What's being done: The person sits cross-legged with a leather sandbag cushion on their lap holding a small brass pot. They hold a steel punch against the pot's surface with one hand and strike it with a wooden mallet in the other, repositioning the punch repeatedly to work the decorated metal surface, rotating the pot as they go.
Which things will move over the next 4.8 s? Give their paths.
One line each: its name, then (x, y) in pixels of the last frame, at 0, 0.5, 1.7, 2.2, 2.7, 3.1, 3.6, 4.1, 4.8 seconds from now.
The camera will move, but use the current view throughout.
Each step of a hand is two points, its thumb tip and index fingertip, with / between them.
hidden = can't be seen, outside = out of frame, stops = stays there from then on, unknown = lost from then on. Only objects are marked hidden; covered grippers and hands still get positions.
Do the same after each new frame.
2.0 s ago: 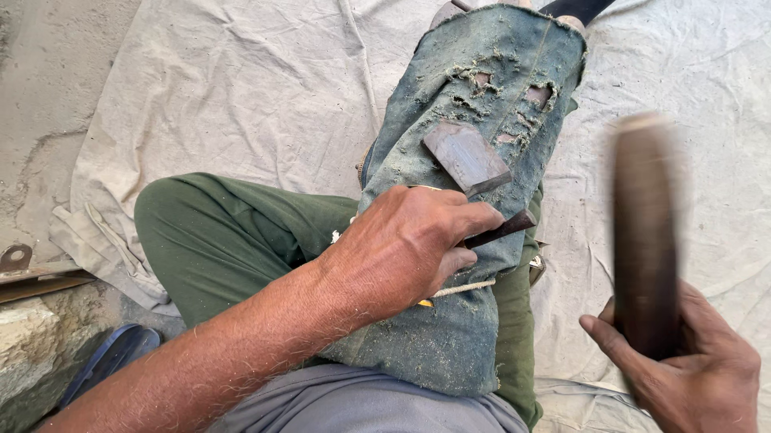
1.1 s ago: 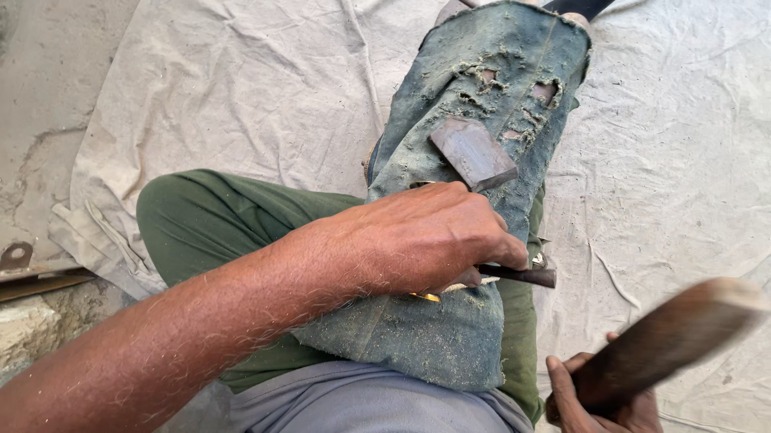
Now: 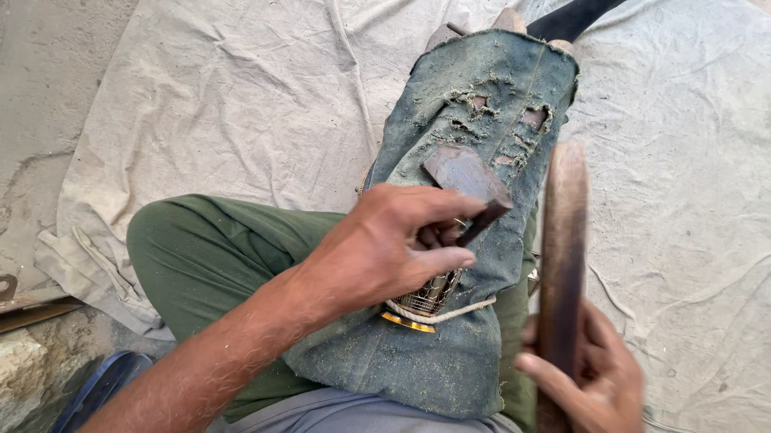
dark wooden mallet stick: (563, 283) (608, 289) (504, 275) (601, 263) (629, 231) (725, 209) (716, 206) (645, 236) (618, 213)
steel punch: (478, 225) (493, 224) (377, 233) (453, 202) (486, 219) (484, 214) (487, 216) (481, 218) (455, 222)
left hand: (465, 260)/(482, 214) (471, 256)/(496, 206) (387, 270)/(387, 234) (450, 251)/(453, 197) (470, 256)/(499, 199) (465, 253)/(493, 194) (465, 256)/(488, 204) (462, 259)/(478, 207) (448, 260)/(450, 205)
right hand: (522, 353)/(551, 298) (550, 344)/(570, 306) (459, 350)/(473, 283) (550, 334)/(566, 292) (645, 315)/(656, 276) (650, 305)/(667, 254) (649, 296)/(668, 263) (660, 286)/(668, 238) (661, 260)/(671, 220)

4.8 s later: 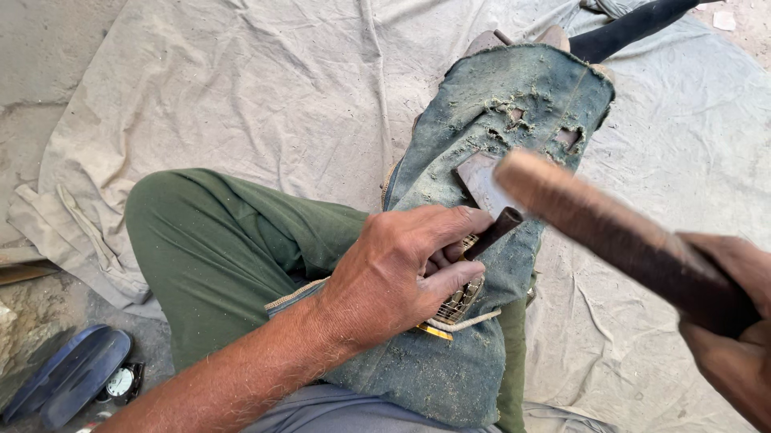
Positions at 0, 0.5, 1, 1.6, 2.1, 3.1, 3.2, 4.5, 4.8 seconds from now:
dark wooden mallet stick: (629, 244) (643, 204) (621, 195) (541, 283) (667, 211) (668, 191) (612, 229) (593, 311) (646, 345)
steel punch: (489, 236) (481, 239) (432, 250) (415, 234) (468, 224) (512, 238) (508, 238) (532, 292) (536, 312)
left hand: (477, 274)/(486, 218) (477, 280)/(477, 228) (446, 285)/(438, 235) (419, 270)/(418, 223) (483, 260)/(461, 232) (501, 276)/(506, 226) (499, 278)/(504, 227) (498, 315)/(531, 283) (500, 311)/(532, 302)
right hand: (664, 294)/(680, 257) (665, 283)/(670, 241) (643, 300)/(650, 251) (498, 348)/(510, 297) (672, 291)/(715, 238) (644, 290)/(657, 242) (642, 301)/(643, 245) (573, 356)/(591, 344) (554, 359)/(575, 350)

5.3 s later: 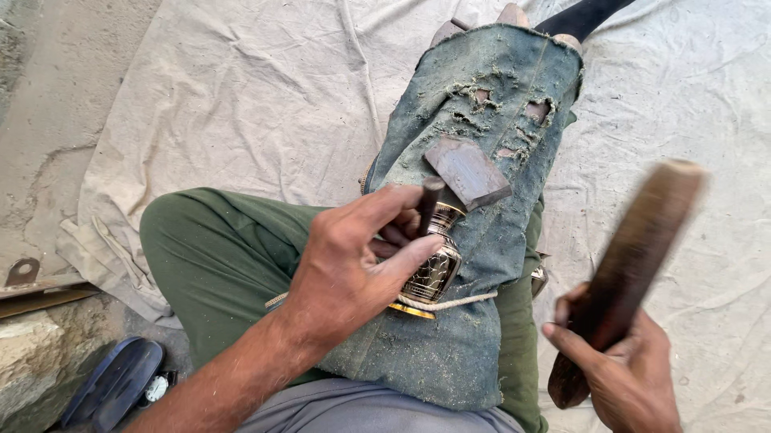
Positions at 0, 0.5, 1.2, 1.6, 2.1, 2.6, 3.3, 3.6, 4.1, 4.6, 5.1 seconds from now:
dark wooden mallet stick: (626, 277) (558, 220) (598, 107) (725, 63) (526, 263) (515, 282) (508, 290) (518, 289) (584, 288) (554, 297) (571, 280)
steel punch: (426, 209) (431, 214) (442, 210) (412, 221) (386, 239) (370, 247) (432, 213) (496, 234) (512, 239) (514, 245) (505, 242)
left hand: (437, 248)/(431, 200) (445, 248)/(429, 210) (448, 248)/(434, 203) (439, 243)/(413, 220) (396, 259)/(387, 222) (373, 276)/(376, 231) (445, 259)/(444, 223) (479, 267)/(494, 220) (483, 267)/(518, 225) (482, 272)/(525, 232) (477, 271)/(509, 230)
right hand: (553, 330)/(568, 304) (518, 301)/(535, 262) (668, 214)/(636, 167) (640, 169)/(650, 132) (486, 300)/(490, 260) (457, 333)/(474, 292) (467, 322)/(477, 289) (486, 331)/(494, 287) (528, 345)/(550, 298) (539, 365)/(556, 309) (561, 352)/(581, 298)

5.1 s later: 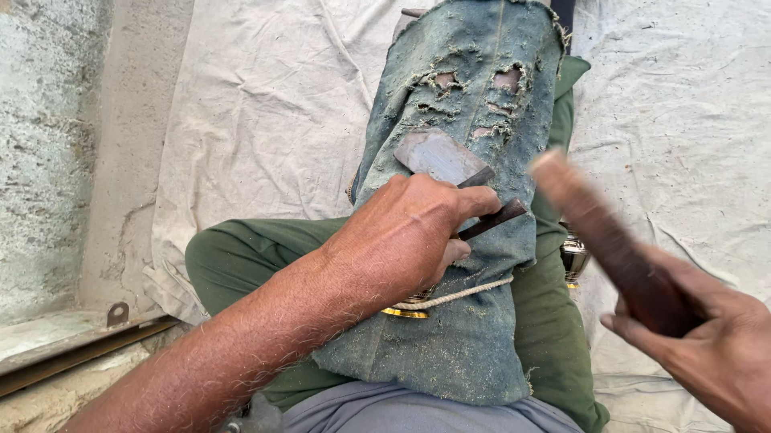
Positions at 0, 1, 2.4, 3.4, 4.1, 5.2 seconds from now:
dark wooden mallet stick: (614, 247) (669, 201) (582, 228) (641, 294) (729, 302) outside
steel punch: (490, 223) (476, 224) (441, 247) (383, 198) (473, 189) (476, 213)
left hand: (465, 258)/(493, 210) (459, 259)/(478, 209) (441, 269)/(434, 232) (395, 244)/(389, 189) (450, 241)/(472, 187) (451, 258)/(490, 200)
right hand: (614, 330)/(631, 266) (629, 301)/(664, 245) (632, 288)/(628, 208) (598, 326)/(619, 303) (608, 353)/(685, 253) (675, 296)/(687, 241)

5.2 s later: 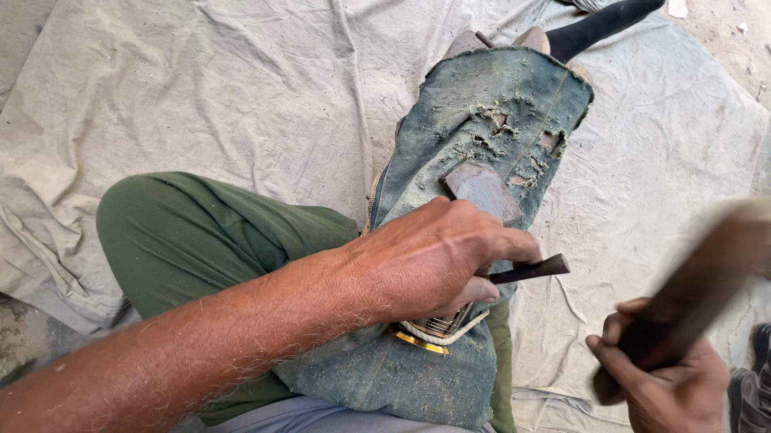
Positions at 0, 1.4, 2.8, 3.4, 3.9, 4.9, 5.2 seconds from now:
dark wooden mallet stick: (687, 301) (729, 400) (703, 191) (677, 21) (497, 187) (735, 241) (740, 326)
steel punch: (528, 271) (505, 340) (455, 248) (397, 253) (403, 258) (501, 270) (445, 229)
left hand: (494, 306)/(542, 262) (468, 346)/(530, 336) (452, 289)/(454, 241) (429, 276)/(402, 269) (437, 280)/(411, 273) (481, 306)/(492, 262) (453, 275)/(452, 221)
right hand: (608, 350)/(625, 311) (642, 359)/(643, 366) (663, 281)/(677, 237) (662, 170)/(639, 119) (608, 163)/(539, 119) (675, 332)/(688, 293) (671, 309)/(701, 287)

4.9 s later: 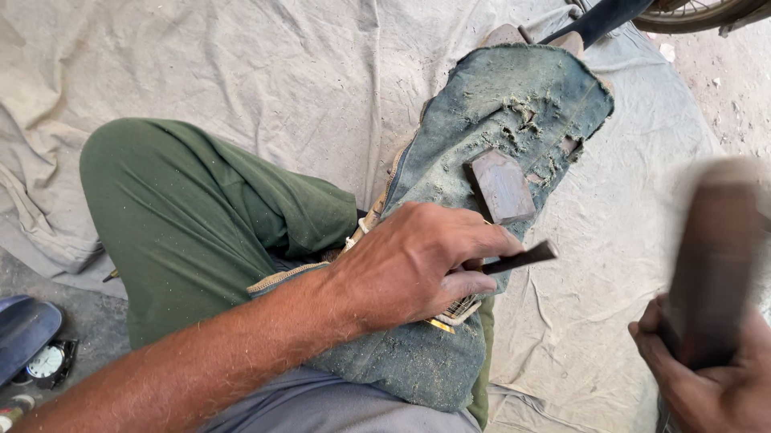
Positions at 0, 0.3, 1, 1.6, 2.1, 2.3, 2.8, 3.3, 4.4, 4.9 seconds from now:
dark wooden mallet stick: (713, 265) (708, 340) (551, 183) (568, 124) (555, 150) (586, 173) (710, 282) (665, 338) (678, 367) (637, 261)
steel punch: (518, 260) (470, 213) (436, 228) (435, 216) (457, 217) (479, 221) (520, 248) (538, 257) (530, 288) (503, 238)
left hand: (493, 293)/(510, 251) (472, 259)/(478, 207) (454, 257)/(434, 234) (463, 247)/(433, 230) (472, 255)/(455, 221) (483, 264)/(475, 215) (500, 282)/(521, 234) (505, 290)/(559, 242) (494, 306)/(548, 286) (485, 275)/(507, 226)
right hand: (648, 341)/(664, 307) (649, 319)/(680, 302) (640, 168)/(611, 130) (679, 191)/(661, 131) (654, 192)/(628, 139) (651, 234)/(645, 180) (632, 323)/(649, 312) (577, 344)/(607, 326) (584, 390)/(611, 383) (646, 329)/(660, 314)

